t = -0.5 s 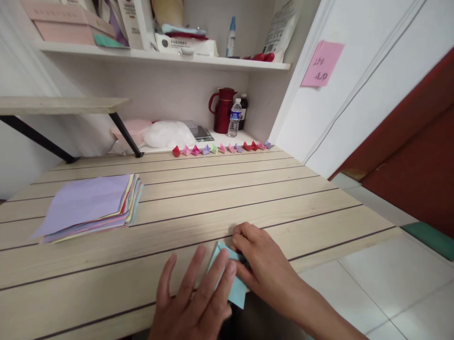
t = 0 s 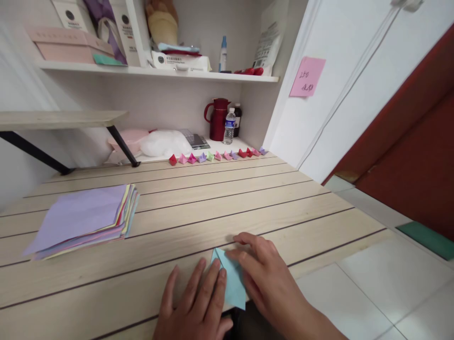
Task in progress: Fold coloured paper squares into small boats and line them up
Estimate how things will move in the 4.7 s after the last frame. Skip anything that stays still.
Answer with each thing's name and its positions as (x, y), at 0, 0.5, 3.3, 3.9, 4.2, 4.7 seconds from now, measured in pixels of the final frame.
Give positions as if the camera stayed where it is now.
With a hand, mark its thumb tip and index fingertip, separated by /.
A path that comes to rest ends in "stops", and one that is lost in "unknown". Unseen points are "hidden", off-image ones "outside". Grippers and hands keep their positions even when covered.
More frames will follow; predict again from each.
light blue folded paper: (231, 279) (224, 278) (234, 294) (229, 284) (232, 285) (231, 280)
left hand: (216, 301)/(227, 277) (207, 301)/(221, 275) (213, 289)/(205, 305) (210, 255)/(217, 247) (220, 300)/(226, 278) (213, 299)/(220, 287)
right hand: (247, 267)/(227, 256) (231, 334)/(223, 266) (288, 313)/(264, 287) (249, 301)/(228, 277) (246, 295)/(228, 274) (248, 288)/(240, 284)

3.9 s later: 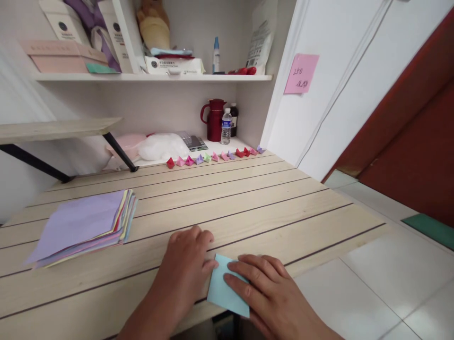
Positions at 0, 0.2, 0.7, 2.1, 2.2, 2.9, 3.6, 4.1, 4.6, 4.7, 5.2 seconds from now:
light blue folded paper: (226, 285) (227, 287) (227, 281) (233, 269) (224, 271) (232, 287) (194, 211) (192, 196) (203, 197) stops
left hand: (206, 258)/(213, 249) (216, 302)/(222, 280) (209, 301)/(216, 289) unknown
right hand: (246, 302)/(224, 279) (242, 296)/(223, 276) (243, 289)/(236, 286) (250, 283)/(236, 257) (243, 314)/(230, 265) (259, 298)/(243, 295) (204, 220)/(202, 202) (195, 196)/(201, 195) (205, 187)/(211, 200) stops

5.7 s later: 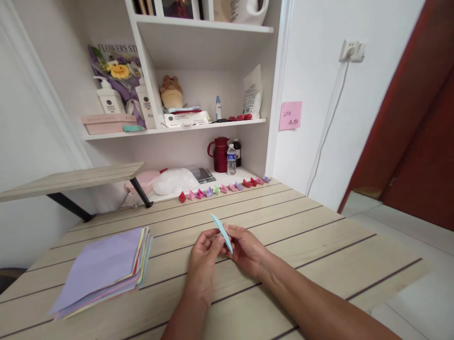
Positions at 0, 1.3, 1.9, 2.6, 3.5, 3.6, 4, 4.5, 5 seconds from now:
light blue folded paper: (223, 231) (219, 237) (222, 240) (224, 237) (214, 238) (212, 238) (201, 235) (206, 231) (215, 232)
left hand: (225, 236)/(222, 231) (208, 228)/(208, 223) (216, 231)/(213, 221) (222, 232)/(221, 224) (214, 233)/(213, 236) (209, 232)/(209, 238) (197, 230)/(198, 234) (210, 236)/(207, 233) (218, 235)/(214, 239)
right hand: (221, 224)/(227, 238) (219, 226)/(229, 242) (219, 228)/(224, 240) (220, 226)/(223, 236) (225, 220)/(223, 224) (221, 226)/(220, 216) (222, 237)/(221, 231) (218, 243)/(212, 235) (226, 242)/(212, 230)

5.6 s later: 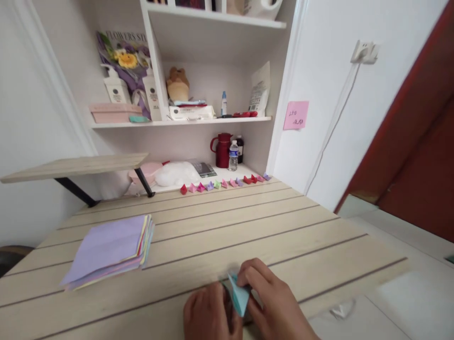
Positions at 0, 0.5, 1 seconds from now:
left hand: (222, 298)/(227, 297) (239, 312)/(241, 304) unknown
right hand: (255, 296)/(241, 291) (257, 300)/(250, 300) (256, 295)/(252, 300)

